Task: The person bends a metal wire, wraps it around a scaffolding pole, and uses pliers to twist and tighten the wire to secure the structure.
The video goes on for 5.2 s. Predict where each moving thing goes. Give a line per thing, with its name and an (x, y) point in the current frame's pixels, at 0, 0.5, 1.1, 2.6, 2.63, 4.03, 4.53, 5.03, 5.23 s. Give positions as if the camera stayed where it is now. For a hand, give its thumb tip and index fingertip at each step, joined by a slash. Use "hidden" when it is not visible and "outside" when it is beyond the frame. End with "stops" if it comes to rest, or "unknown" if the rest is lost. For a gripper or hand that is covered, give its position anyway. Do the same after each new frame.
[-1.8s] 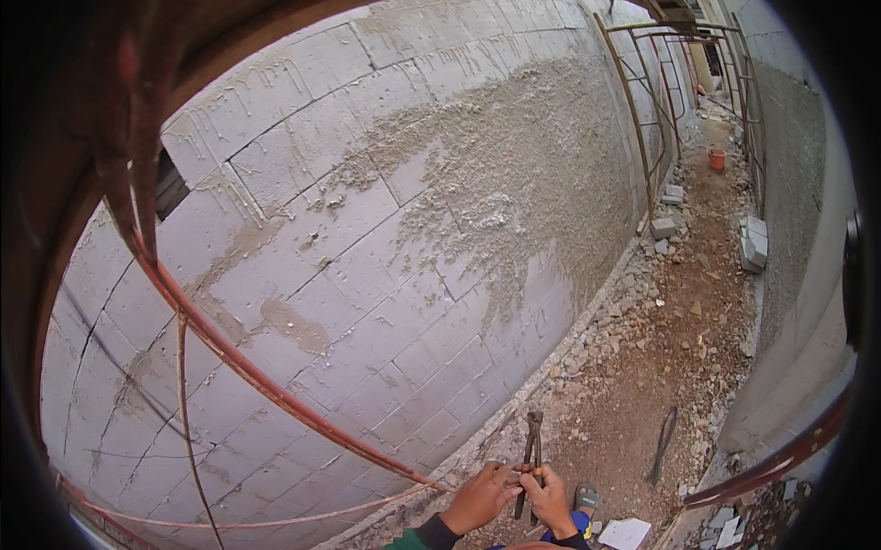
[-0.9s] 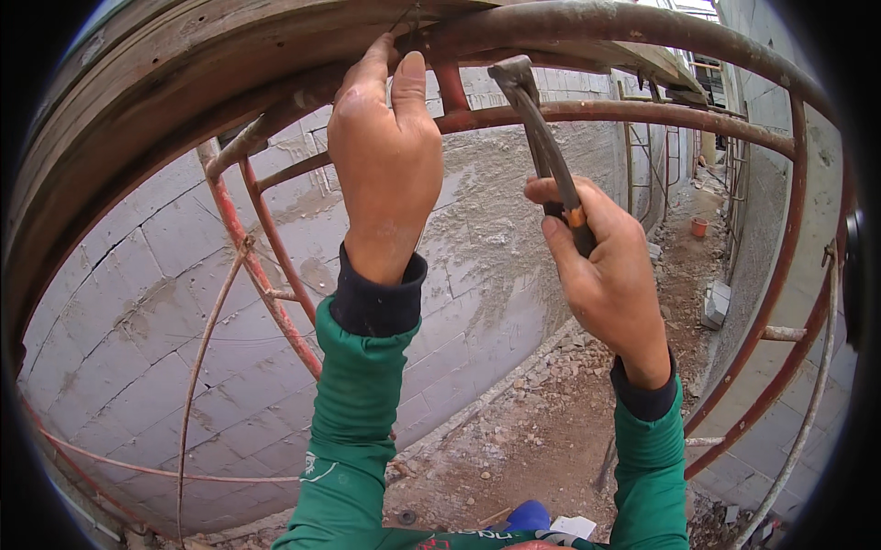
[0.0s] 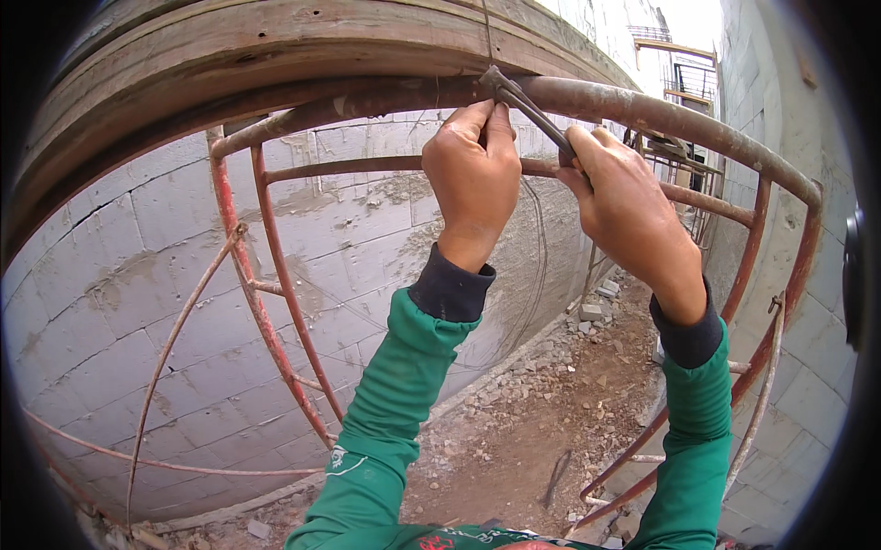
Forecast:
steel pincer pliers with orange bands: (545, 126) (520, 165) (522, 178) (505, 186) (506, 187) (514, 183) (524, 193) (552, 166) (537, 181)
thin metal tie wire: (537, 220) (482, 211) (508, 202) hidden hidden (494, 112) (485, 84) (503, 80) (492, 78)
left hand: (498, 106)/(502, 104) (492, 71)/(544, 102) (529, 84)/(533, 109) (526, 80)/(524, 111) (528, 86)/(521, 121) (499, 65)/(541, 112) (527, 90)/(528, 136) (543, 83)/(549, 117) (522, 66)/(543, 113)
right hand: (569, 166)/(581, 163) (507, 188)/(521, 214) (544, 185)/(511, 201) (541, 423)/(574, 381) (538, 420)/(581, 367) (503, 241)/(503, 262) (526, 258)/(504, 267) (547, 221)/(558, 223) (542, 245)/(538, 255)

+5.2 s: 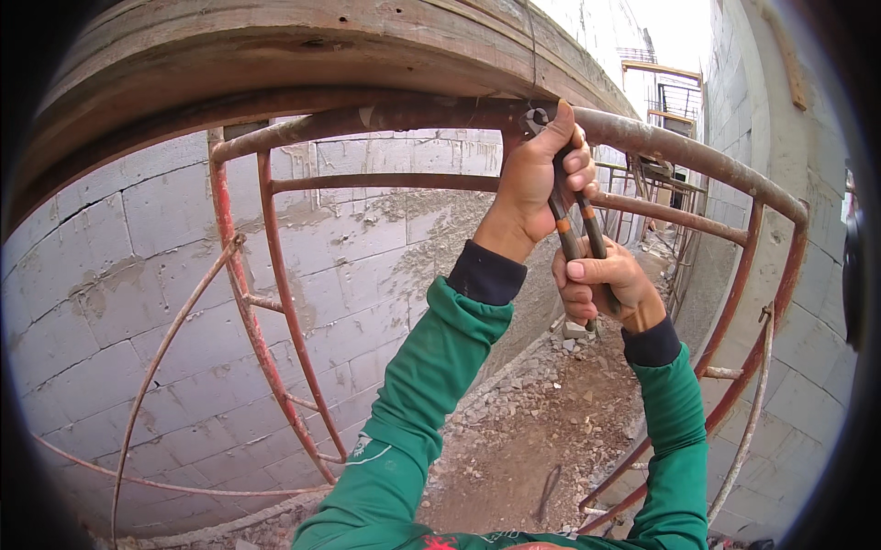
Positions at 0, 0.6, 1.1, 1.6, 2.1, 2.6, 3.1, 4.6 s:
steel pincer pliers with orange bands: (570, 206) (574, 212) (552, 210) (554, 225) (550, 211) (551, 208) (545, 209) (544, 206)
thin metal tie wire: (534, 104) (536, 98) (554, 353) (548, 354) (533, 102) (530, 101) (527, 105) (520, 101)
left hand: (563, 96)/(577, 142) (566, 105)/(576, 151) (547, 103)/(563, 147) (553, 123)/(556, 167) (562, 127)/(573, 165) (566, 131)/(565, 169) (563, 142)/(561, 176) (556, 134)/(548, 164)
right hand: (572, 266)/(564, 275) (560, 262)/(560, 266) (541, 267)/(535, 274) (550, 278)/(538, 287) (535, 265)/(533, 277) (552, 255)/(562, 240) (538, 258)/(542, 241) (518, 256)/(522, 263)

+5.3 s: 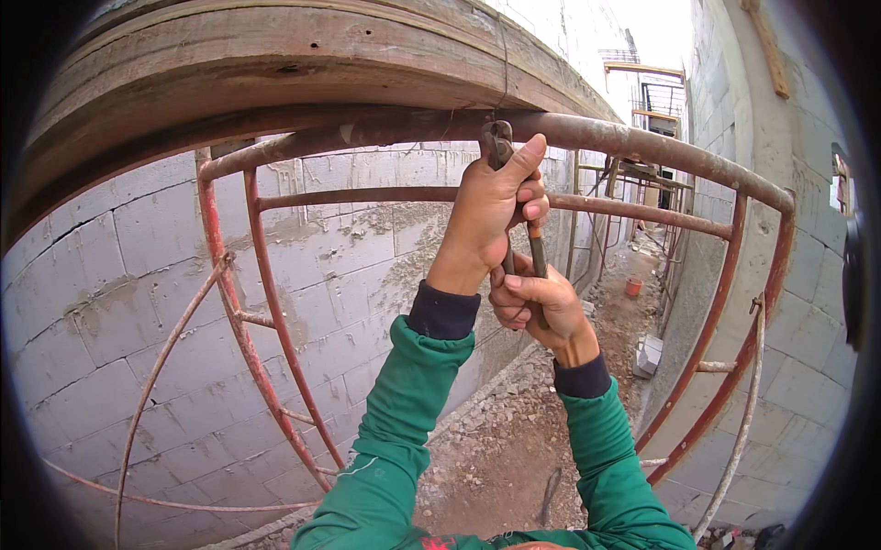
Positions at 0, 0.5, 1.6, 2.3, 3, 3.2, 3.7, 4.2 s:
steel pincer pliers with orange bands: (520, 223) (524, 205) (512, 214) (512, 226) (447, 339) (415, 367) (480, 452) (494, 468)
thin metal tie wire: (497, 113) (501, 108) (496, 109) (569, 367) (508, 427) (471, 466) hidden hidden
left hand: (536, 134)/(527, 176) (544, 144)/(534, 171) (533, 126)/(529, 173) (516, 123)/(526, 171) (410, 266)/(423, 297) (380, 306)/(391, 330) (467, 401)/(470, 426) (481, 442)/(502, 443)
right hand: (512, 272)/(499, 280) (509, 253)/(528, 243) (490, 254)/(497, 269) (513, 266)/(493, 274) (525, 434)/(518, 437) (494, 481)/(496, 480) (468, 489)/(502, 452) (479, 495)/(503, 478)

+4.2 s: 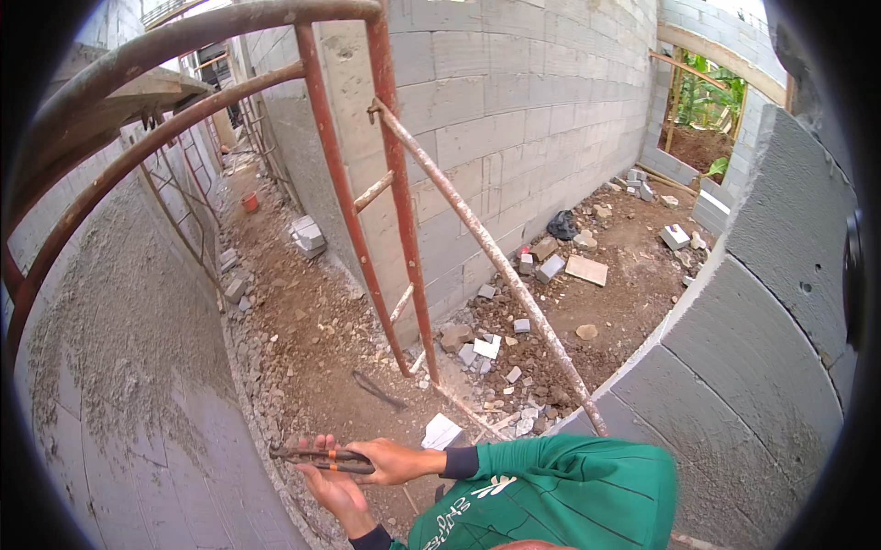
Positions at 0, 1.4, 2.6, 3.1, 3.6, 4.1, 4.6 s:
steel pincer pliers with orange bands: (330, 459) (316, 468) (261, 431) (255, 365) (271, 367) (285, 436) (291, 455)
thin metal tie wire: hidden (332, 483) (295, 472) (281, 483) (264, 484) (226, 470) (227, 474)
left hand: (296, 465)/(304, 441) (311, 475)/(317, 469) (284, 458)/(280, 457) (280, 483)/(277, 480) (259, 481)/(263, 476) (232, 467)/(235, 465) (227, 473)/(230, 469)
right hand: (358, 483)/(345, 453) (334, 480)/(341, 474) (284, 427)/(285, 420) (279, 378)/(281, 378) (273, 371)/(263, 381) (286, 457)/(275, 438) (288, 478)/(285, 462)

